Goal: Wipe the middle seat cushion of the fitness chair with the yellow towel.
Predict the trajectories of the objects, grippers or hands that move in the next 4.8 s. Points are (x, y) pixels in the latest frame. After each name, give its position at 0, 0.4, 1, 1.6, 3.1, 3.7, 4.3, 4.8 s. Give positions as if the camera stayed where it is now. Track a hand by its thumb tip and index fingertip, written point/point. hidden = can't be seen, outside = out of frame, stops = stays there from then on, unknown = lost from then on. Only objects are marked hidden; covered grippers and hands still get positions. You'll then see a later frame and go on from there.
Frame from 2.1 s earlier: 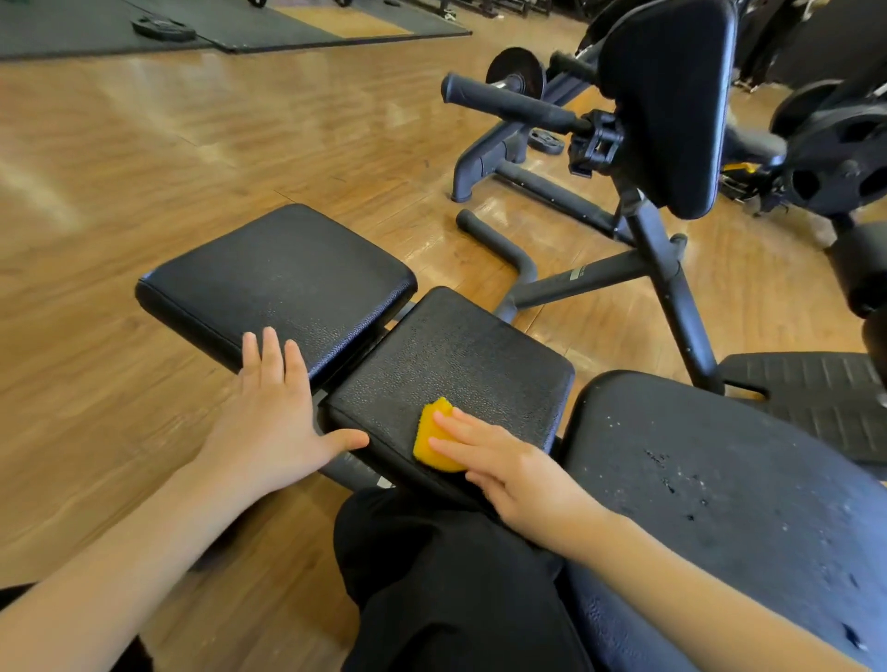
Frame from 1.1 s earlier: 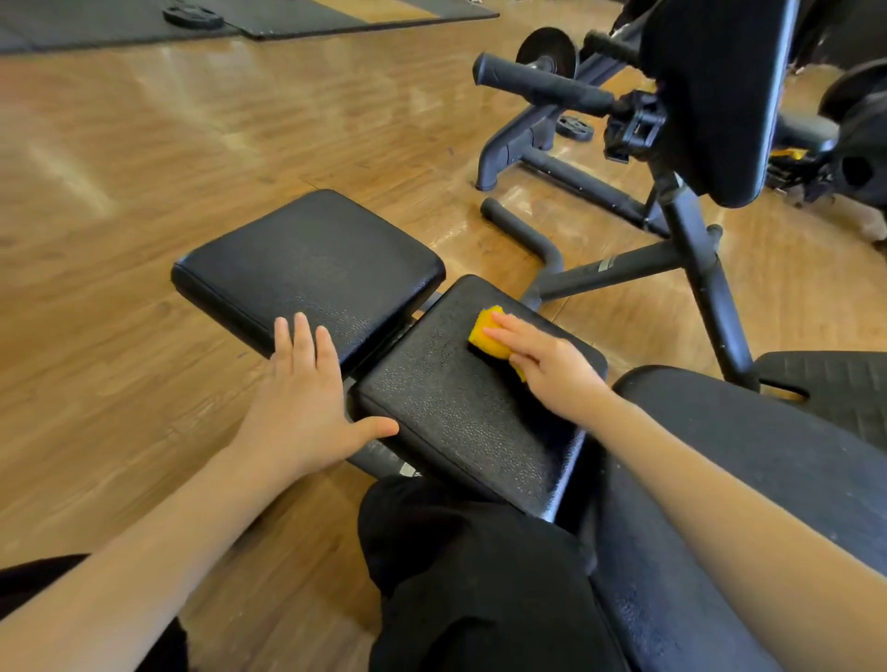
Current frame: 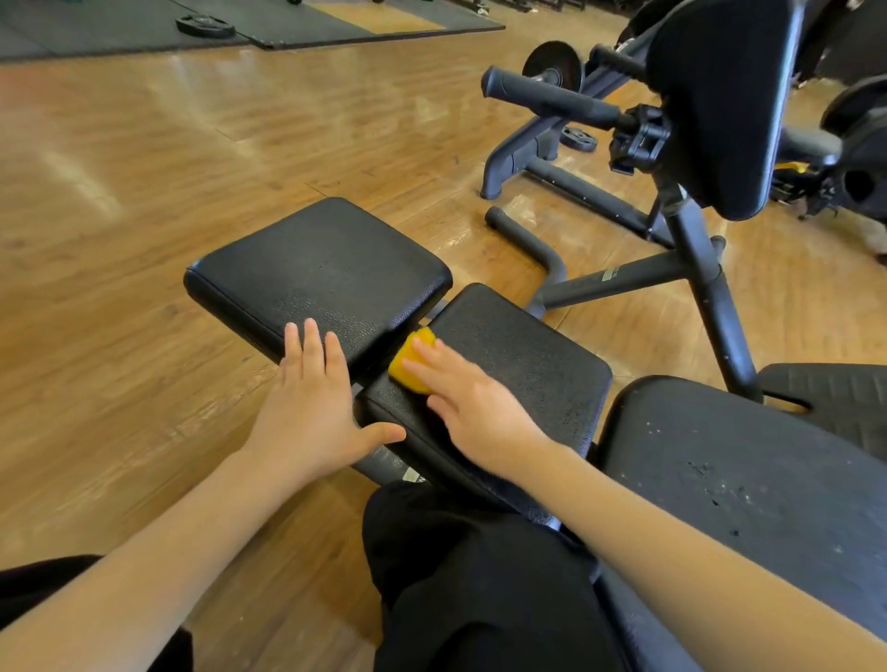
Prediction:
yellow towel with black loop: (413, 360) (511, 313) (497, 300) (538, 314) (437, 307) (414, 348) (405, 356) (484, 289)
right hand: (430, 388)/(401, 346) (522, 333)/(506, 298) (511, 318)/(493, 287) (530, 315)/(521, 301) (436, 295)/(432, 304) (408, 347)/(385, 339) (404, 357)/(383, 339) (482, 294)/(477, 269)

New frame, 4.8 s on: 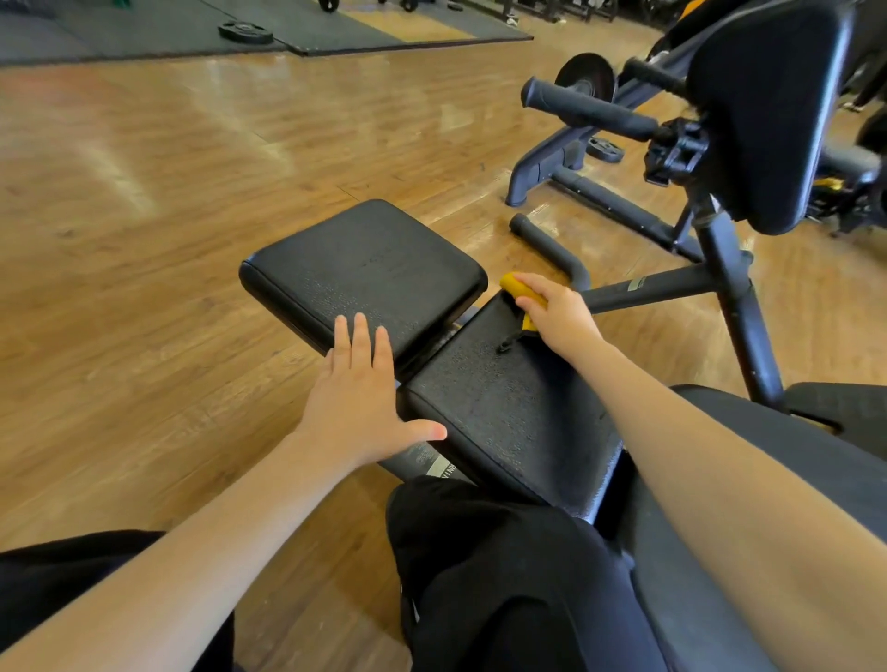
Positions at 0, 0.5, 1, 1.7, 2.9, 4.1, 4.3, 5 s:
yellow towel with black loop: (520, 292) (610, 347) (584, 405) (541, 433) (412, 398) (448, 441) (471, 460) (576, 388)
left hand: (449, 426)/(381, 321) (447, 424)/(382, 319) (446, 423)/(383, 320) (445, 423)/(385, 321) (402, 443)/(385, 327) (401, 447)/(385, 332) (404, 444)/(383, 329) (449, 425)/(395, 327)
right hand: (519, 297)/(514, 273) (611, 341)/(606, 323) (580, 416)/(587, 382) (512, 451)/(542, 398) (423, 436)/(406, 411) (456, 484)/(443, 431) (477, 504)/(464, 450) (576, 388)/(606, 362)

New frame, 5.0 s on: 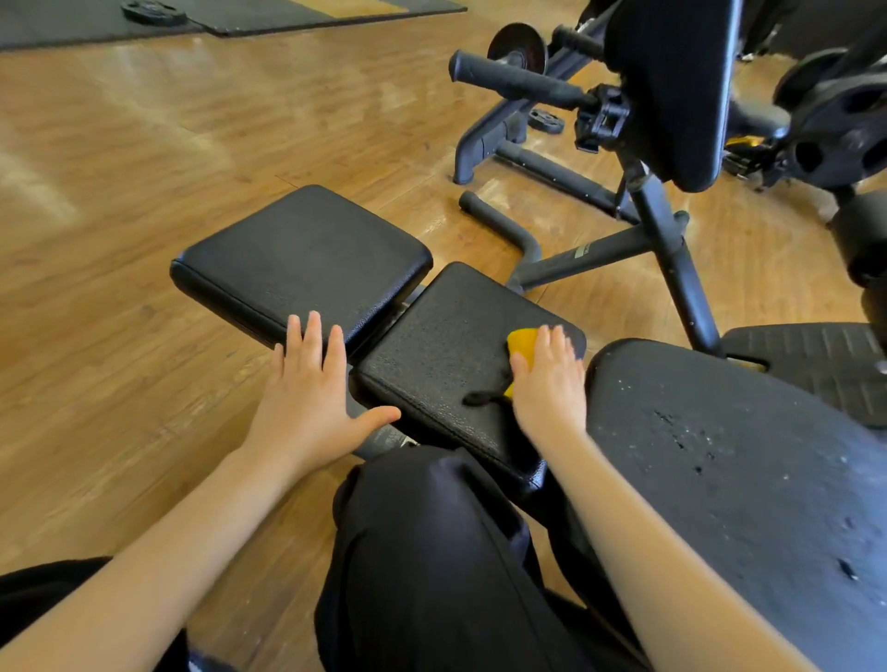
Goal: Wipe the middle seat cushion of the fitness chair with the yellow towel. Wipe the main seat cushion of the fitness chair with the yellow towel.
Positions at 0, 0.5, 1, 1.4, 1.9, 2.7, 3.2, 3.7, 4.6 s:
yellow towel with black loop: (523, 352) (550, 316) (506, 349) (457, 388) (565, 323) (520, 395) (618, 350) (580, 488) (584, 518)
left hand: (401, 400)/(339, 311) (438, 417)/(394, 321) (440, 420)/(395, 323) (439, 420)/(393, 321) (436, 417)/(397, 321) (517, 464)/(470, 365) (541, 456)/(491, 355) (541, 457)/(488, 357) (513, 446)/(484, 361)
right hand: (522, 352)/(548, 325) (553, 316)/(572, 294) (511, 350)/(509, 310) (463, 411)/(458, 360) (563, 331)/(583, 307) (531, 405)/(520, 360) (633, 358)/(617, 326) (597, 507)/(565, 466) (591, 534)/(566, 488)

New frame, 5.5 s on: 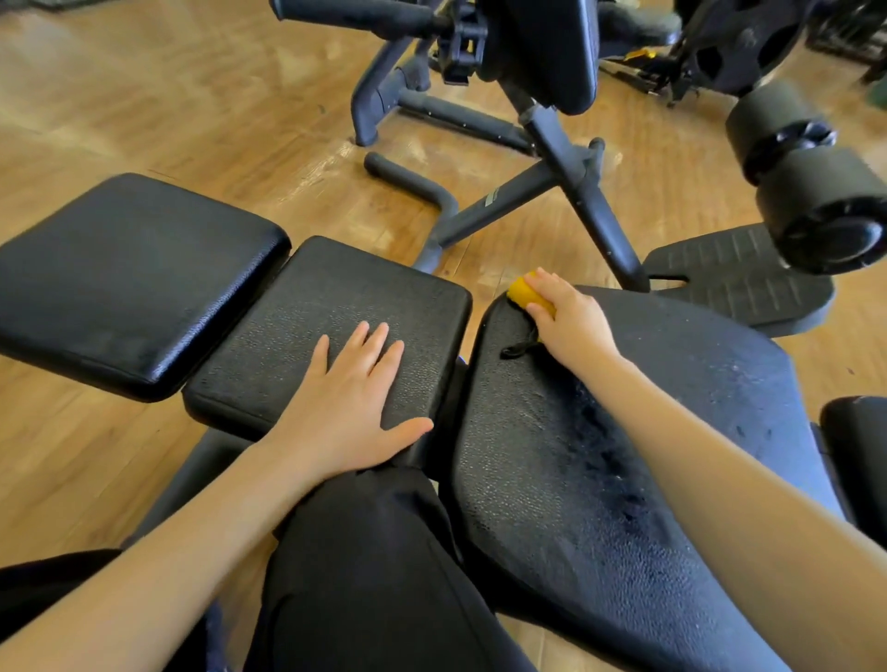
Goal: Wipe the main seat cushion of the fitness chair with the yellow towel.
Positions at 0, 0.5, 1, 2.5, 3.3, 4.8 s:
yellow towel with black loop: (527, 292) (520, 427) (549, 556) (576, 295) (574, 545) (630, 302)
left hand: (429, 419)/(400, 330) (431, 405)/(402, 334) (426, 407)/(398, 340) (427, 408)/(402, 337) (422, 402)/(402, 336) (420, 409)/(393, 364)
right hand: (531, 302)/(528, 272) (525, 445)/(507, 397) (564, 584)/(526, 521) (580, 309)/(581, 276) (583, 579)/(555, 505) (638, 311)/(634, 280)

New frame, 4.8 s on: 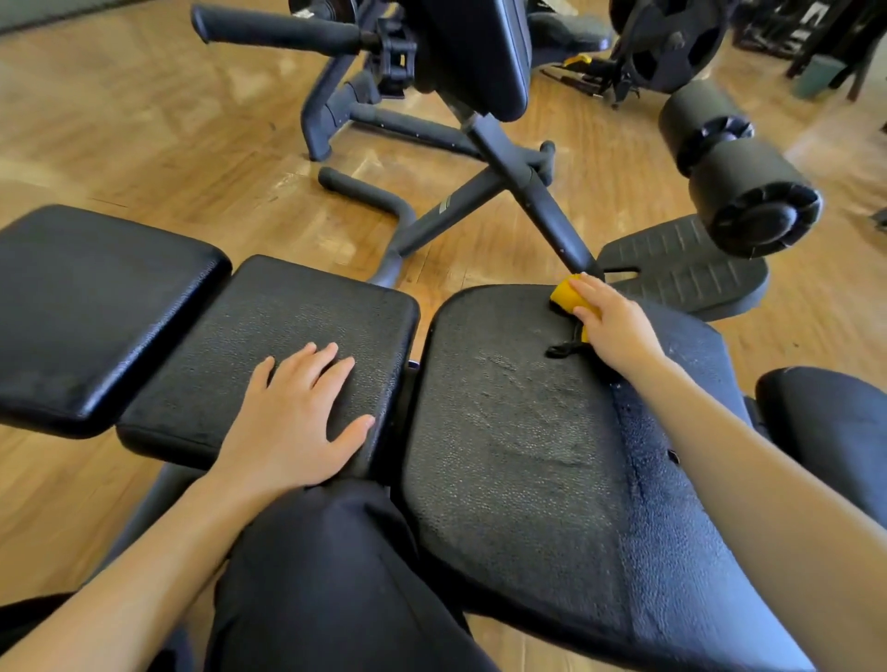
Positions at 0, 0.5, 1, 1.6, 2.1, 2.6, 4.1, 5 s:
yellow towel with black loop: (570, 296) (582, 383) (597, 553) (624, 504) (603, 340) (623, 300) (733, 622) (664, 346)
left hand: (366, 419)/(341, 376) (367, 419)/(346, 359) (362, 419)/(347, 352) (356, 423)/(345, 360) (369, 433)/(347, 385) (384, 414)/(350, 382) (366, 422)/(360, 359) (372, 429)/(351, 375)
right hand: (577, 304)/(571, 275) (587, 403)/(580, 358) (606, 582)/(573, 509) (639, 526)/(602, 476) (614, 354)/(596, 321) (631, 309)/(624, 278) (732, 652)/(705, 577) (667, 361)/(661, 325)

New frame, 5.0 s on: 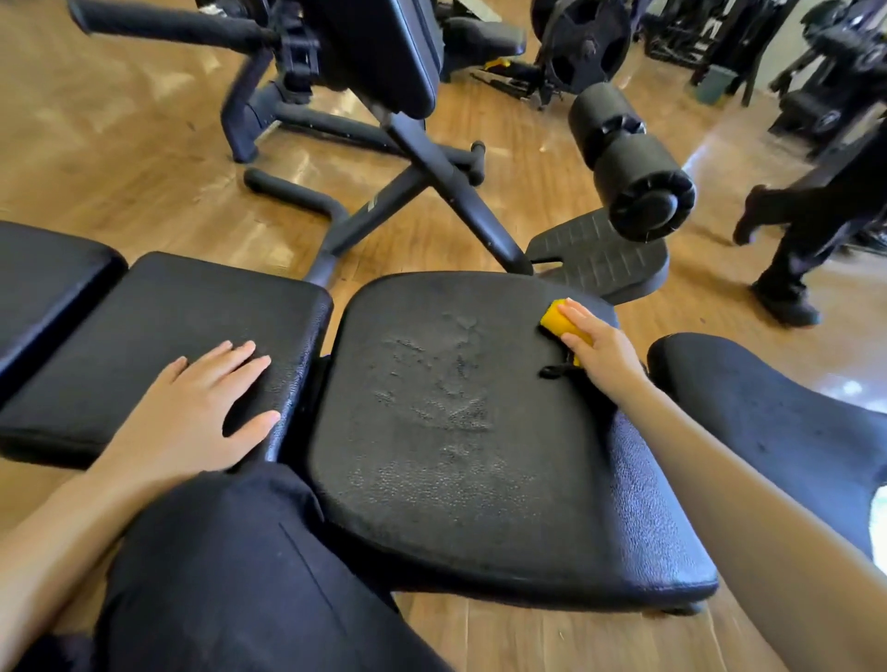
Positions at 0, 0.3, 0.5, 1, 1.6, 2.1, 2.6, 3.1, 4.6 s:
yellow towel with black loop: (561, 320) (557, 290) (576, 295) (613, 371) (660, 501) (585, 501) (336, 443) (575, 427) (609, 384)
left hand: (275, 414)/(259, 366) (280, 411)/(258, 370) (288, 397)/(258, 371) (286, 407)/(258, 373) (278, 407)/(269, 347) (278, 404)/(269, 343) (268, 415)/(265, 352) (273, 409)/(268, 352) (275, 411)/(265, 355)
right hand: (564, 333)/(558, 302) (561, 302)/(559, 272) (578, 308)/(577, 278) (613, 387)/(611, 351) (665, 525)/(659, 479) (593, 528)/(586, 491) (346, 471)/(347, 425) (585, 445)/(580, 404) (615, 395)/(613, 366)

